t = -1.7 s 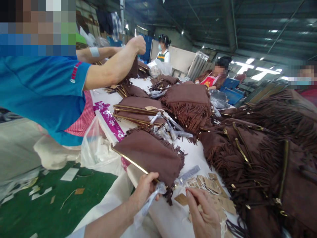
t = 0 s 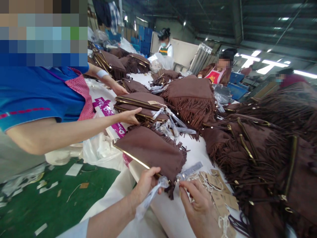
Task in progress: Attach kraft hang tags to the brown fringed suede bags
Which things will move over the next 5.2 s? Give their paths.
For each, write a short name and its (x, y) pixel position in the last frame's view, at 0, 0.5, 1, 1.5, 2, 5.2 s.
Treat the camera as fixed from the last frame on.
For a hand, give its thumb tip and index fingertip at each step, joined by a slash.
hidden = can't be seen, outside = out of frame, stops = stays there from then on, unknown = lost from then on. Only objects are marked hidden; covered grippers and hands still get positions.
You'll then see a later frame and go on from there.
brown fringed suede bag: (152, 151) (151, 152) (145, 157) (174, 162) (166, 158) (160, 159)
kraft hang tag with string: hidden hidden hidden (200, 230) (192, 202) (188, 225)
left hand: (160, 168)/(164, 178) (161, 167)/(164, 173) (161, 177)/(163, 188) (190, 182)/(195, 186) (176, 171)/(178, 179) (174, 197)/(179, 206)
right hand: (183, 189)/(179, 186) (179, 185)/(177, 181) (182, 189)/(179, 185) (207, 215)/(208, 199) (202, 201)/(202, 191) (193, 223)/(188, 217)

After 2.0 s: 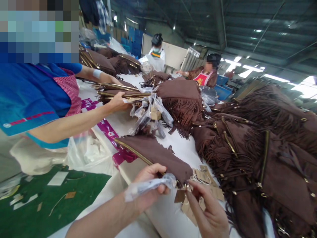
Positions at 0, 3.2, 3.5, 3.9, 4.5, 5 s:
kraft hang tag with string: (180, 196) (177, 220) (178, 218) (178, 208) (177, 207) (174, 205)
left hand: (165, 168)/(166, 176) (165, 195)/(169, 204) (165, 183)/(163, 189) (166, 183)/(162, 185) (166, 183)/(162, 186) (171, 193)/(167, 186)
right hand: (190, 195)/(190, 185) (182, 217)/(178, 212) (183, 206)/(179, 204) (183, 198)/(180, 197) (181, 194)/(177, 195) (178, 192)/(174, 192)

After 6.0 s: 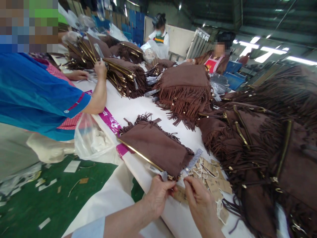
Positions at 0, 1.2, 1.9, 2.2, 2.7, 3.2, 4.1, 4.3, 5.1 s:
kraft hang tag with string: (180, 194) (180, 194) (170, 222) (167, 221) (166, 219) (170, 219) (165, 213) (164, 212) (172, 194)
left hand: (178, 184)/(175, 179) (177, 183)/(176, 182) (165, 214)/(165, 213) (168, 202)/(169, 207) (165, 203)/(168, 204) (165, 204)/(165, 207) (165, 187)/(165, 189) (165, 185)/(166, 186) (165, 192)/(167, 191)
right hand: (187, 183)/(183, 182) (184, 181)/(180, 182) (169, 202)/(168, 214) (166, 208)/(164, 218) (167, 208)/(165, 220) (169, 197)/(169, 203) (169, 195)/(170, 189) (172, 194)/(171, 189) (176, 186)/(176, 185)

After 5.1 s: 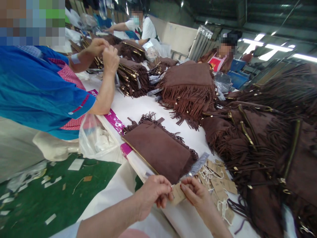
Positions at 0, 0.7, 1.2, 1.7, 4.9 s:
brown fringed suede bag: (159, 149) (159, 149) (159, 149) (159, 149) (140, 115)
kraft hang tag with string: (177, 194) (176, 208) (174, 204) (171, 202) hidden
brown fringed suede bag: (188, 78) (188, 78) (188, 78) (188, 78) (188, 63)
left hand: (171, 191)/(172, 190) (171, 208)/(170, 205) (168, 230)/(178, 219) unknown
right hand: (181, 185)/(181, 185) (179, 195)/(178, 196) (178, 194)/(178, 194) (178, 194)/(178, 194) (191, 100)/(188, 99)

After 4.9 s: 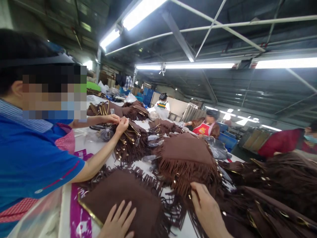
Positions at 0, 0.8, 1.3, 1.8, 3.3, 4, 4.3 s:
brown fringed suede bag: (124, 202) (110, 198) stops
brown fringed suede bag: (187, 153) (176, 184) outside outside outside outside outside
left hand: (131, 230)/(136, 211) (136, 149)/(138, 152) outside/(139, 231) unknown
right hand: (194, 192)/(189, 186) (205, 175)/(192, 161) outside outside outside unknown

